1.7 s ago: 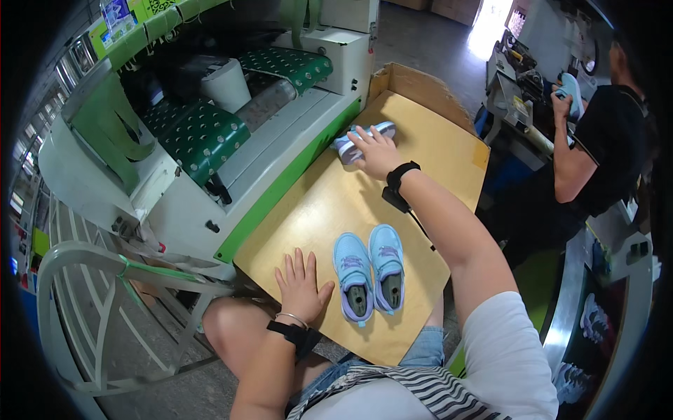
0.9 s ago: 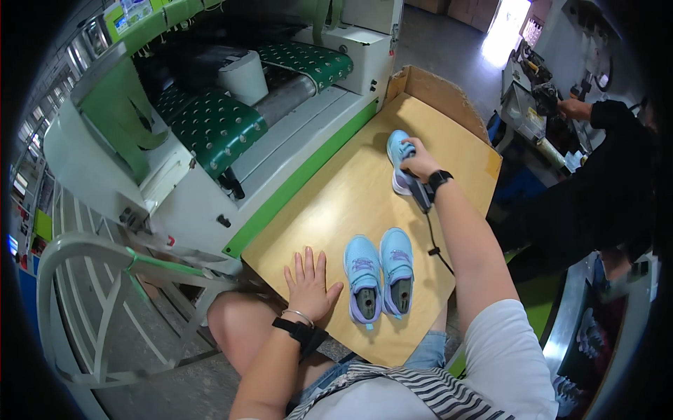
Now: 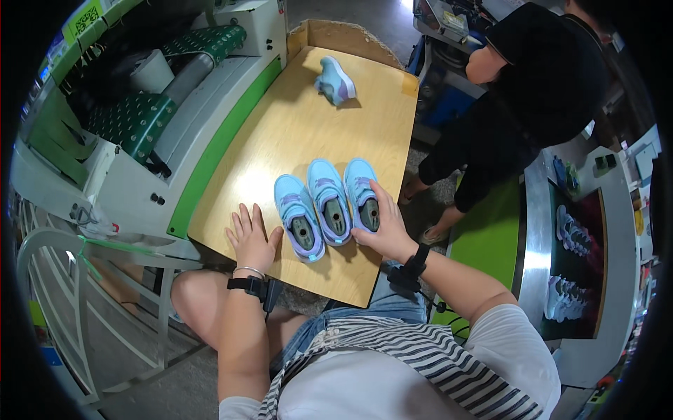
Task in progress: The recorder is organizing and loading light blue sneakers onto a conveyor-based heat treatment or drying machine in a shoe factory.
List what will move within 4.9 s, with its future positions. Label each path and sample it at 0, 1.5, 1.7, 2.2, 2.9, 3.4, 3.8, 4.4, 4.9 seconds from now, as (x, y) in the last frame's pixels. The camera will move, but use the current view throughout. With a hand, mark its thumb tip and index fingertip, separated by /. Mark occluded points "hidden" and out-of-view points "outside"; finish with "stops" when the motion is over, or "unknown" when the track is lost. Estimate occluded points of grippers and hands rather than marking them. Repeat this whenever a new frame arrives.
light blue sneaker: (363, 195) (366, 203) (366, 203) (366, 203) (366, 200) (215, 11) (179, 33) stops
light blue sneaker: (335, 82) (337, 79) (339, 81) (347, 125) (135, 111) (111, 107) stops
light blue sneaker: hidden hidden hidden hidden hidden (268, 81) (295, 96) (372, 134) (363, 188)
right hand: (356, 232)/(374, 182) (336, 95)/(361, 76) (337, 94)/(354, 79) (358, 135)/(358, 121) (367, 221)/(384, 184) (233, 23)/outside (304, 98)/(301, 66) (376, 98)/(380, 86) (365, 212)/(378, 173)

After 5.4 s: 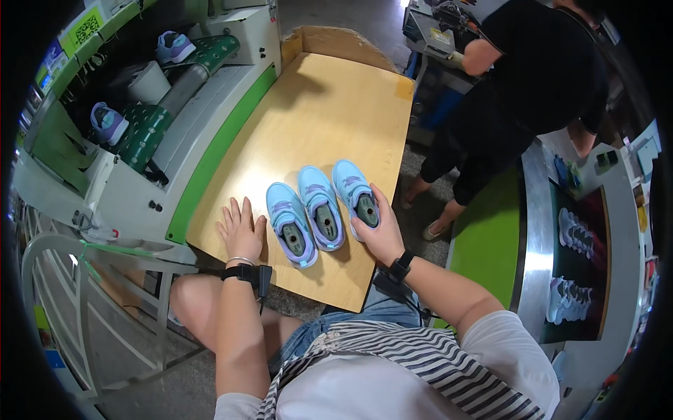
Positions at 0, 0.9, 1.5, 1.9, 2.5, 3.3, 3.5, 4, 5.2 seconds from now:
light blue sneaker: (291, 224) (233, 225) stops
light blue sneaker: (321, 208) (265, 207) (260, 213) stops
light blue sneaker: (356, 196) (297, 197) (292, 202) stops
light blue sneaker: hidden (287, 77) (282, 81) (291, 110) (314, 172) (325, 186) stops
light blue sneaker: hidden hidden hidden hidden hidden hidden hidden (276, 79) (304, 79)
right hand: (355, 220)/(373, 186) (296, 226)/(307, 189) (277, 84)/(284, 77) (308, 129)/(305, 123) (328, 201)/(342, 168) (327, 233)/(346, 189) (329, 232)/(346, 188) (330, 232)/(347, 187) (312, 105)/(322, 80)

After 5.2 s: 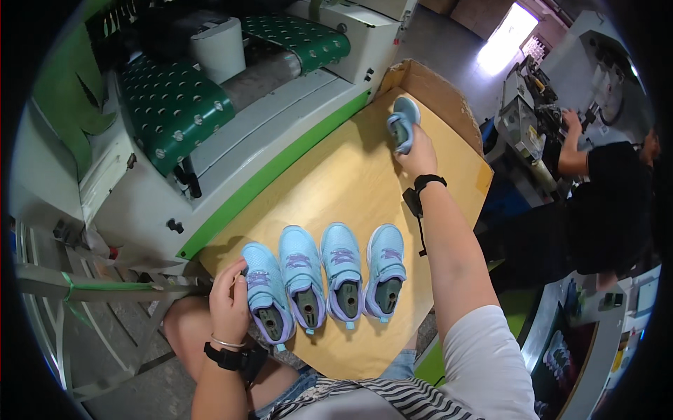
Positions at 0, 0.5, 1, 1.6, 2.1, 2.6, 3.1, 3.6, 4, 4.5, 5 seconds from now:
light blue sneaker: (343, 273) (343, 273) (343, 273) (343, 273) (343, 273) (343, 273) (343, 273) (343, 273) (343, 273) (341, 268) (378, 76)
light blue sneaker: (385, 272) (385, 272) (385, 272) (385, 272) (391, 271) (414, 140) (292, 16) stops
light blue sneaker: (403, 124) (433, 235) (431, 288) (426, 286) (321, 257) (166, 110) (146, 94) stops
light blue sneaker: hidden hidden hidden (394, 140) (394, 140) (394, 140) (394, 140) (416, 214) (401, 284) (220, 199) (187, 115)
left hand: (240, 277)/(243, 264) (233, 272)/(235, 258) (251, 284)/(242, 259) (256, 290)/(243, 264) (246, 242)/(328, 230) (157, 143)/(196, 118) (181, 216)/(204, 189) (247, 281)/(260, 257) (307, 311)/(318, 284) (179, 220)/(260, 206) (176, 148)/(222, 127)
right hand: (393, 152)/(413, 128) (417, 254)/(434, 230) (400, 301)/(426, 284) (404, 296)/(426, 273) (365, 311)/(407, 270) (429, 172)/(443, 133) (340, 121)/(361, 85) (416, 233)/(432, 212) (417, 297)/(414, 268) (328, 302)/(358, 263) (412, 98)/(418, 67)

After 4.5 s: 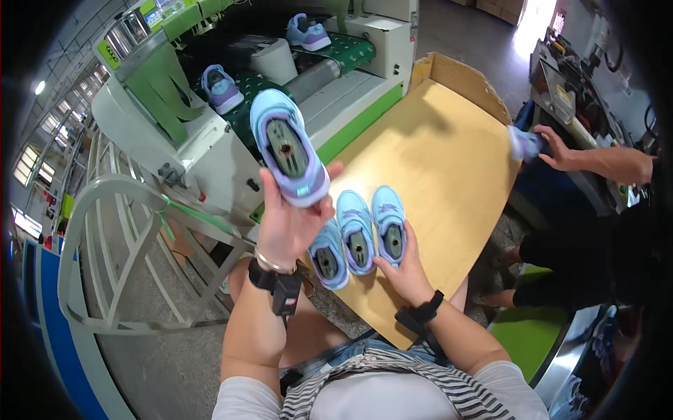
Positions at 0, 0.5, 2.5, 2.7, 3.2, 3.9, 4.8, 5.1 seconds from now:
light blue sneaker: (327, 252) (327, 252) (327, 244) (322, 241) (322, 241) (322, 241) (385, 257) (389, 260)
light blue sneaker: (355, 232) (355, 232) (355, 232) (359, 231) (365, 229) (345, 45) (305, 27) (305, 27)
light blue sneaker: (389, 225) (384, 64) (301, 35) stops
light blue sneaker: (289, 147) (261, 107) (228, 86) stops
light blue sneaker: (525, 144) (525, 144) (402, 240) (360, 233) (282, 140) (252, 112) (228, 81) (228, 81)
light blue sneaker: hidden hidden hidden (406, 128) (406, 128) (406, 128) (420, 240) (334, 258)
left hand: (260, 166)/(317, 157) (255, 129)/(287, 115) (356, 270)/(348, 242) (322, 257)/(359, 238) (250, 155)/(296, 136) (246, 129)/(278, 115) (374, 254)/(359, 232) (303, 254)/(351, 244)
right hand: (379, 257)/(405, 224) (413, 74)/(418, 52) (396, 269)/(422, 233) (374, 302)/(406, 230) (365, 252)/(380, 218) (348, 35)/(355, 23) (422, 253)/(441, 209) (394, 273)/(421, 223)

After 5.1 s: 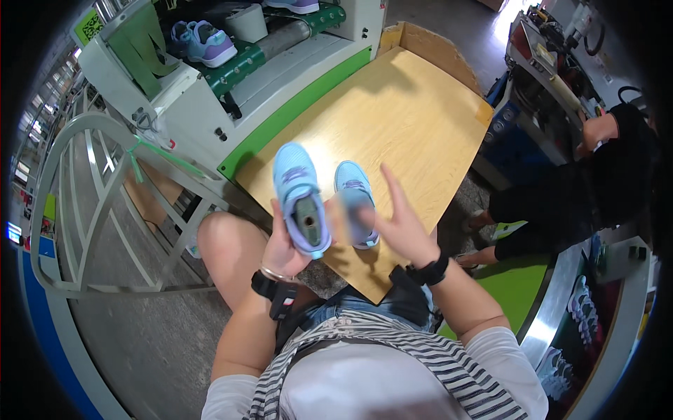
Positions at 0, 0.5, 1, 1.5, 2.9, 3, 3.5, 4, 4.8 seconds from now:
light blue sneaker: (356, 204) (353, 197) (360, 169) outside (127, 31) stops
light blue sneaker: (301, 199) (275, 168) (240, 58) (232, 38) (148, 59) stops
light blue sneaker: hidden hidden (392, 84) (392, 84) (335, 181) (340, 179) stops
left hand: (270, 201)/(318, 192) (250, 180)/(301, 168) (229, 81)/(269, 71) (249, 84)/(264, 73) (317, 169)/(319, 168) (321, 170)/(321, 168) (325, 174)/(325, 169) stops
right hand: (362, 217)/(388, 167) (358, 233)/(374, 189) (374, 195)/(394, 161) (321, 3)/outside (338, 194)/(347, 161) (340, 190)/(343, 163) (346, 187)/(344, 166) stops

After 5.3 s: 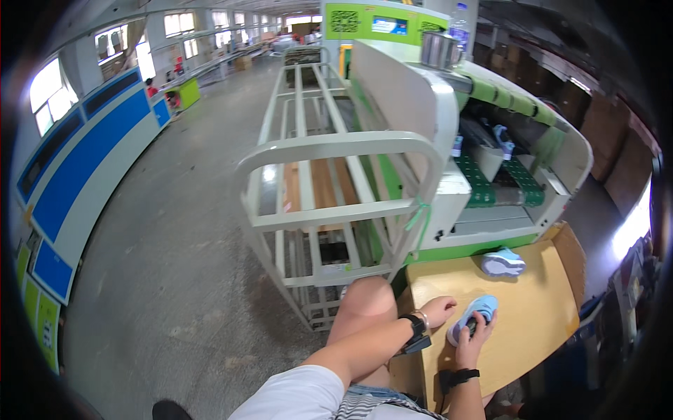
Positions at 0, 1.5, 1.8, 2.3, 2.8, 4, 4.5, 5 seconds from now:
light blue sneaker: (473, 319) (461, 311) (458, 311) (456, 312) (463, 311) (475, 171) (474, 164) (474, 164)
light blue sneaker: (503, 264) (503, 264) (503, 264) (503, 264) (499, 265) (528, 174) stops
light blue sneaker: hidden (558, 272) (558, 272) (558, 272) (558, 272) (558, 272) (566, 268) (543, 284)
light blue sneaker: hidden hidden hidden hidden hidden (574, 280) (574, 280) (551, 314)
left hand: (454, 309)/(454, 305) (445, 307)/(442, 305) (445, 306)/(442, 305) (444, 307)/(441, 304) (454, 319)/(449, 299) (489, 165)/(467, 140) (483, 296)/(488, 272) (453, 301)/(453, 285)
right hand: (466, 331)/(475, 316) (453, 331)/(477, 311) (453, 331)/(476, 311) (502, 294)/(502, 295) (514, 267)/(523, 274) (530, 186)/(543, 174) (482, 284)/(486, 280) (538, 315)/(549, 315)

